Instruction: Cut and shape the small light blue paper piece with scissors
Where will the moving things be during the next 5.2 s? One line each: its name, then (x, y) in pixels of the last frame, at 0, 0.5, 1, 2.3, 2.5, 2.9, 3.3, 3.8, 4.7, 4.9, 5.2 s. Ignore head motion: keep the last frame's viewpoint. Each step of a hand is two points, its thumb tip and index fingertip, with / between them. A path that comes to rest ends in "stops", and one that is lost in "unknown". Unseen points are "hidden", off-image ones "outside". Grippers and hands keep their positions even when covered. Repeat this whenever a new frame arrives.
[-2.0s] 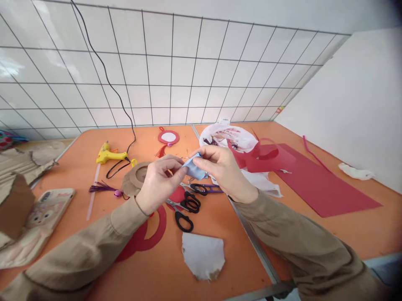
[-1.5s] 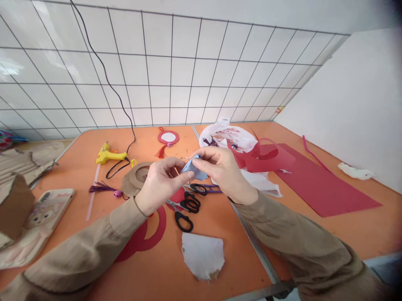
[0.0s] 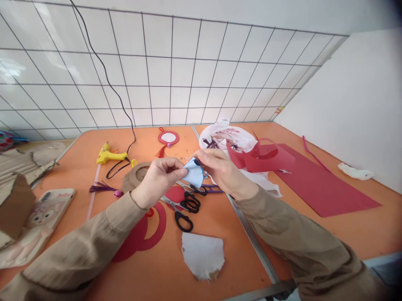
small light blue paper piece: (193, 172) (194, 173) (199, 184) (182, 180) (179, 180) (167, 182) (160, 197) (161, 197) (157, 203) (157, 201) (159, 199)
left hand: (195, 171)/(184, 177) (198, 172)/(188, 179) (200, 178)/(187, 184) (176, 180)/(175, 190) (176, 181)/(176, 187) (156, 176)/(167, 199) (164, 198)/(163, 203) (154, 198)/(158, 212) (162, 213)/(162, 216) (159, 209)/(158, 216) (162, 202)/(166, 215)
right hand: (192, 153)/(198, 170) (181, 172)/(190, 170) (188, 170)/(196, 171) (180, 180)/(181, 179) (178, 180)/(179, 180) (176, 188)/(174, 193) (171, 208)/(166, 213) (169, 206)/(166, 211) (169, 217)/(164, 223) (169, 216)/(163, 222) (169, 208)/(163, 212)

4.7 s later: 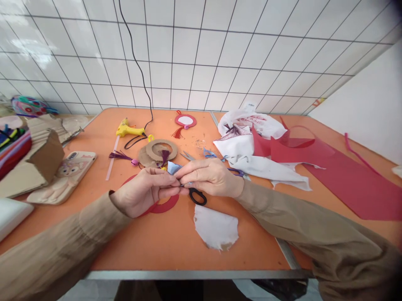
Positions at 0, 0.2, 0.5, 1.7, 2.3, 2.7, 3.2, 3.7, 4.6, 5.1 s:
left hand: (178, 179)/(178, 181) (174, 176)/(174, 180) (179, 169)/(181, 182) (187, 187)/(183, 196) (183, 180)/(179, 186) (185, 180)/(179, 186) (188, 184)/(181, 189) (186, 191)/(177, 191) (174, 175)/(179, 178) (168, 175)/(177, 174)
right hand: (185, 183)/(179, 188) (185, 182)/(179, 187) (185, 176)/(180, 178) (186, 186)/(177, 191) (192, 164)/(182, 168) (175, 185)/(184, 181) (180, 182)/(190, 185) (183, 184)/(193, 185) stops

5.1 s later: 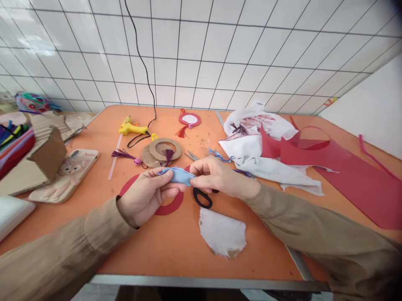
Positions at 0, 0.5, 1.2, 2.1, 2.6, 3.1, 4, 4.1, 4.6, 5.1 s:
small light blue paper piece: (178, 176) (177, 182) (174, 188) (176, 183) (175, 183) (170, 174) (168, 171) (167, 169) (165, 167) (173, 185)
black-handled scissors: (195, 159) (195, 159) (195, 159) (195, 159) (195, 159) (208, 166) (212, 156) (210, 154) (201, 179) (215, 159)
left hand: (172, 175)/(182, 175) (190, 184)/(184, 181) (187, 198)/(182, 201) (188, 187)/(179, 191) (186, 186)/(178, 189) (179, 176)/(172, 180) (177, 172)/(170, 178) (177, 171)/(169, 178) (176, 169)/(172, 175) (189, 186)/(188, 190)
right hand: (189, 183)/(198, 186) (189, 191)/(195, 191) (184, 196)/(189, 196) (200, 175)/(205, 177) (203, 181)/(207, 184) (224, 170)/(226, 172) (213, 171)/(208, 164) (212, 171)/(206, 162) (200, 211)/(202, 189) (190, 182)/(196, 168)

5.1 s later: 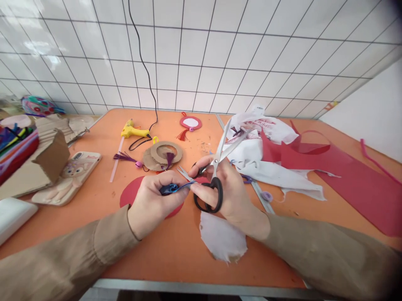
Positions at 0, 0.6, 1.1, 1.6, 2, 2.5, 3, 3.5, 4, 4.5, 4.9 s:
small light blue paper piece: (174, 188) (176, 190) (179, 187) (166, 169) (166, 170) (167, 172) stops
black-handled scissors: (215, 164) (206, 172) (209, 164) (197, 178) (191, 191) (191, 189) stops
left hand: (190, 190)/(189, 194) (193, 193)/(189, 197) (195, 189)/(184, 195) (179, 170)/(168, 180) (179, 171)/(170, 178) (181, 175)/(174, 181) stops
right hand: (191, 186)/(197, 171) (193, 191)/(192, 175) (192, 185)/(194, 173) (193, 202)/(193, 193) (183, 210)/(192, 204) (183, 212)/(192, 204) (186, 213)/(191, 205) (188, 212)/(194, 207) (183, 213)/(196, 210) stops

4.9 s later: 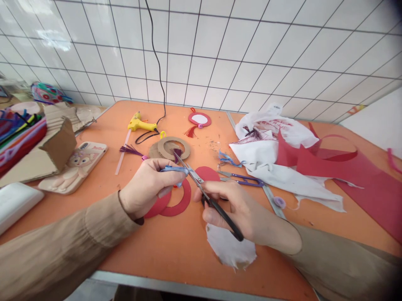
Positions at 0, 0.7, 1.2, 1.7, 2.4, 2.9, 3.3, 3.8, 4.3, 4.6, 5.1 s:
right hand: (191, 214)/(204, 210) (190, 216)/(200, 210) (189, 215)/(203, 210) (192, 216)/(203, 211) (192, 215)/(201, 210) (193, 214)/(201, 210) (195, 210)/(200, 210) (197, 219)/(195, 209) (192, 218)/(195, 210) (199, 218)/(197, 211) (197, 216)/(195, 210)

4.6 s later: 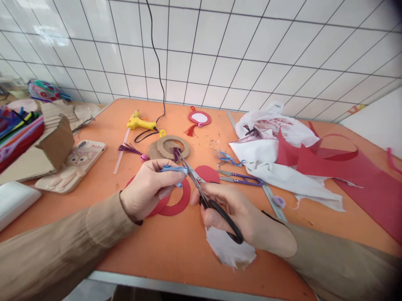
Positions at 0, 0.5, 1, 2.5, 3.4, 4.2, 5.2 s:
right hand: (199, 218)/(197, 211) (197, 216)/(195, 209) (190, 222)/(195, 212) (188, 218)/(196, 213) (190, 221)/(200, 215) (192, 221)/(202, 217) (202, 216)/(204, 218)

